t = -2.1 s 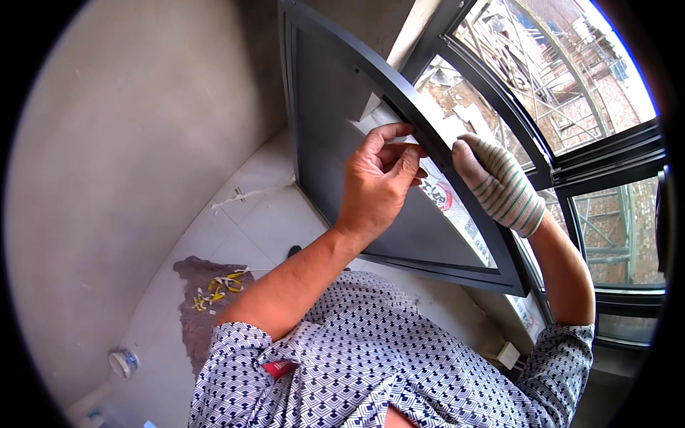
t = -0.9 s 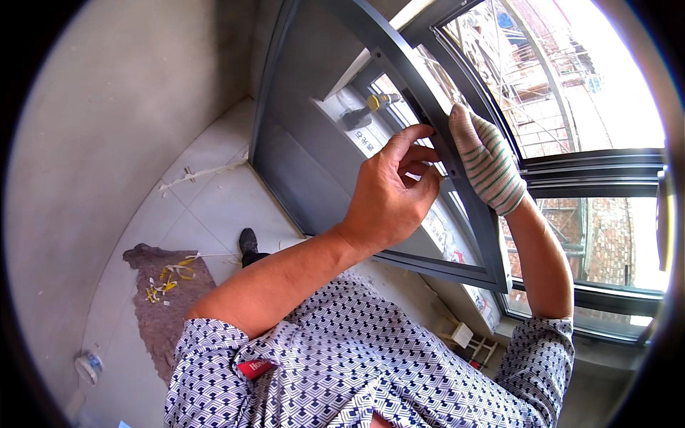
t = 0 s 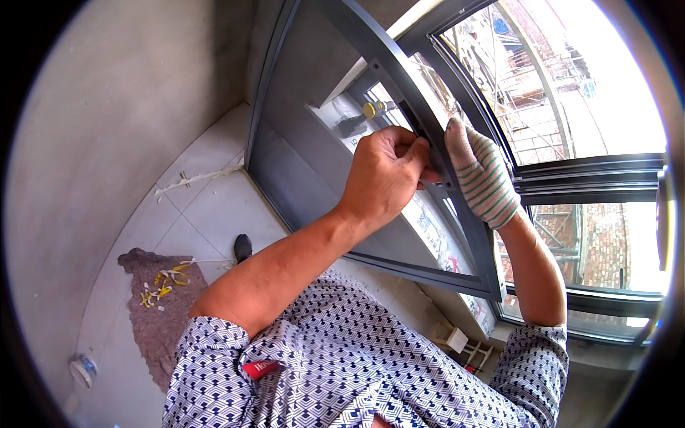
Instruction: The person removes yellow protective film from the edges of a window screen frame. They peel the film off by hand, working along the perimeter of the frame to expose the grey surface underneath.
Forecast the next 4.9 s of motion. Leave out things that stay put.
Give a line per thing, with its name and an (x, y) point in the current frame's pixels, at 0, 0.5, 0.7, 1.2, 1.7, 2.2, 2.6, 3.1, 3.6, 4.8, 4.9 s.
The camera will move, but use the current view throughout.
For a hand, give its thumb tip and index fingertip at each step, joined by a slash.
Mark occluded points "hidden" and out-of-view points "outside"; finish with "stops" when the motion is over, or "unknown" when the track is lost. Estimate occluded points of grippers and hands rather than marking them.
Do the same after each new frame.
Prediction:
dark mesh screen panel: (342, 155) (342, 158) (342, 154) (344, 154) (342, 151) (353, 154) (364, 157) (381, 175) (389, 189) (407, 167) (411, 164)
grey rectangular outer frame: (353, 150) (352, 152) (353, 149) (355, 149) (354, 144) (365, 149) (375, 155) (392, 174) (395, 187) (413, 167) (417, 163)
left hand: (429, 140)/(430, 153) (433, 144)/(432, 156) (435, 142)/(432, 156) (430, 142)/(430, 160) (447, 152)/(440, 167) (447, 160)/(442, 175) (443, 152)/(438, 166) (433, 143)/(431, 157) (411, 136)/(413, 146) (476, 266)/(476, 226) (473, 265)/(472, 226)
right hand: (450, 119)/(436, 149) (451, 126)/(436, 153) (452, 127)/(437, 152) (446, 138)/(451, 159) (454, 151)/(466, 168) (454, 159)/(465, 174) (454, 162)/(460, 158) unknown

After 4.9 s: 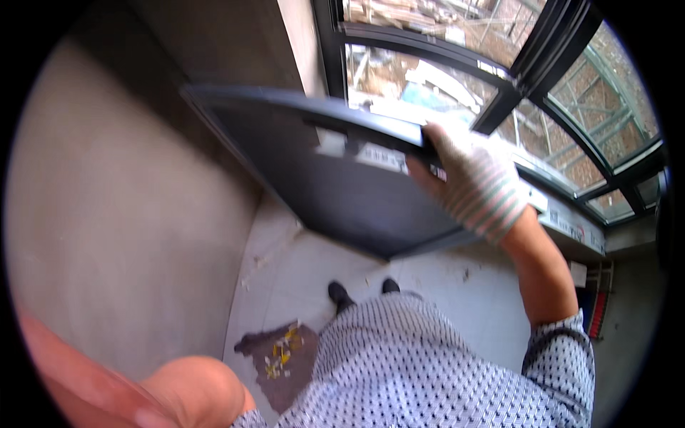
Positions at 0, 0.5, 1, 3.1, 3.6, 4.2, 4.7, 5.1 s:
dark mesh screen panel: (359, 177) (324, 178) (342, 189) (333, 193) (352, 190) (340, 168) (368, 183) (362, 182)
grey rectangular outer frame: (364, 171) (329, 169) (346, 181) (333, 185) (356, 182) (347, 163) (375, 178) (368, 177)
left hand: (251, 349)/(226, 318) (291, 313)/(273, 295) (381, 339)/(356, 318) unknown
right hand: (421, 160)/(431, 132) (422, 174)/(440, 146) (421, 170)/(436, 143) (435, 143)/(444, 114) (427, 153)/(440, 124) (433, 147)/(441, 129) (426, 142)/(438, 135) (405, 138)/(419, 117)

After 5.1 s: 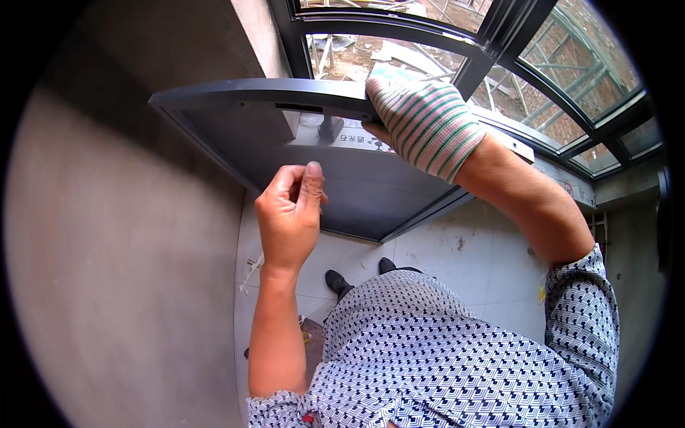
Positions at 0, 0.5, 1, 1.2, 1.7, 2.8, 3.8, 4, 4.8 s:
dark mesh screen panel: (337, 166) (324, 164) (321, 161) (316, 160) (314, 157) (314, 179) (290, 195) (292, 194) (297, 186)
grey rectangular outer frame: (342, 160) (329, 159) (325, 155) (322, 154) (320, 152) (319, 172) (294, 188) (296, 186) (301, 179)
left hand: (320, 165)/(320, 183) (335, 139)/(335, 153) (311, 120)/(308, 121) (300, 115)/(301, 117) (286, 114)/(289, 120) (300, 130)/(313, 144) (309, 141)/(324, 155) stops
right hand: (372, 118)/(383, 96) (375, 120)/(385, 93) (374, 126)/(387, 99) (376, 128)/(389, 104) (378, 131)/(388, 108) (366, 141)/(387, 126) (360, 148)/(388, 139) (362, 149)/(389, 140) (358, 139)/(387, 144)

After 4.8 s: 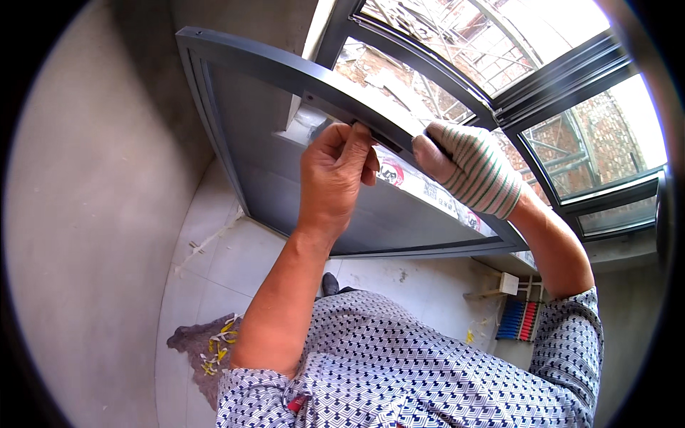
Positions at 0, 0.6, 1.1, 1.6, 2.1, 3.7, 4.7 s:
dark mesh screen panel: (326, 166) (330, 162) (323, 164) (319, 171) (324, 176) (335, 170) (349, 173)
grey rectangular outer frame: (332, 160) (335, 157) (328, 159) (324, 166) (328, 171) (339, 165) (352, 169)
left hand: (365, 127)/(373, 146) (398, 143)/(404, 165) (393, 138)/(390, 151) (384, 134)/(383, 144) (399, 175)/(389, 150) (403, 171)/(384, 139) (405, 172)/(386, 142)
right hand: (419, 143)/(433, 158) (424, 126)/(433, 154) (426, 125)/(437, 154) (426, 127)/(431, 153) (430, 125)/(436, 152) (421, 129)/(425, 155) (413, 169)/(423, 139)

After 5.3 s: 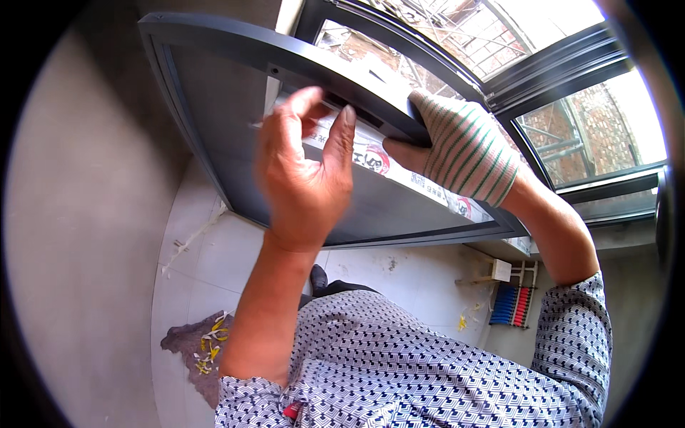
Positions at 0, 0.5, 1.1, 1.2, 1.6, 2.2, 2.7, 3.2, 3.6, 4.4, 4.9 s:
dark mesh screen panel: (310, 155) (312, 162) (319, 165) (321, 165) (312, 154) (310, 157) (310, 161) (305, 163) (299, 171) (288, 187) (247, 180)
grey rectangular outer frame: (316, 150) (324, 155) (338, 155) (338, 156) (322, 146) (323, 153) (340, 162) (310, 164) (333, 152) (337, 167) (373, 146)
left hand: (358, 113)/(324, 84) (325, 101)/(319, 46) (339, 100)/(325, 45) (352, 116)/(335, 72) (395, 165)/(380, 122) (396, 167)/(381, 127) (367, 129)/(371, 134) (384, 140)/(390, 159) (381, 154)/(386, 169) (390, 173)/(387, 200) (74, 225)/(101, 216)
right hand: (392, 149)/(414, 118) (396, 152)/(416, 125) (399, 149)/(422, 125) (401, 148)/(423, 123) (397, 148)/(420, 120) (404, 122)/(417, 135) (390, 131)/(410, 139) (409, 139)/(426, 150) (415, 126)/(430, 137) (403, 114)/(414, 97) (433, 65)/(428, 72)

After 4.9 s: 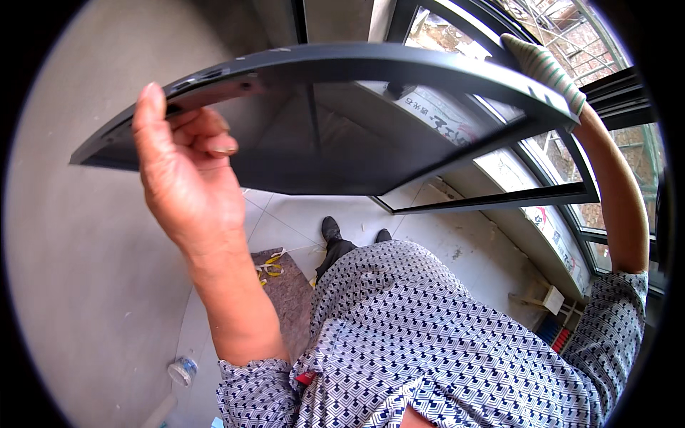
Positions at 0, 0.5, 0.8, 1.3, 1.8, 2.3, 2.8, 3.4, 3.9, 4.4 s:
dark mesh screen panel: (316, 128) (207, 167) (194, 183) (165, 199) (140, 188) (162, 154) stops
grey rectangular outer frame: (439, 112) (440, 126) (446, 125) (450, 122) (440, 113) (458, 117) (430, 109) (481, 167) (423, 199) (368, 146)
left hand: (149, 92)/(173, 97) (77, 208)/(93, 202) (72, 225)/(85, 218) (65, 241)/(77, 230) (60, 214)/(73, 206) (71, 207)/(81, 200) (287, 172)/(306, 177) (308, 114)/(325, 109) (347, 113)/(363, 126) (417, 135)/(432, 162)
right hand: (494, 39)/(491, 47) (513, 78)/(515, 68) (529, 89)/(532, 74) (545, 104)/(548, 91) (552, 113)/(557, 99) (544, 113)/(551, 103) (555, 135)/(563, 128) (613, 272)/(615, 272) (586, 307)/(593, 314) (519, 256)/(534, 242)

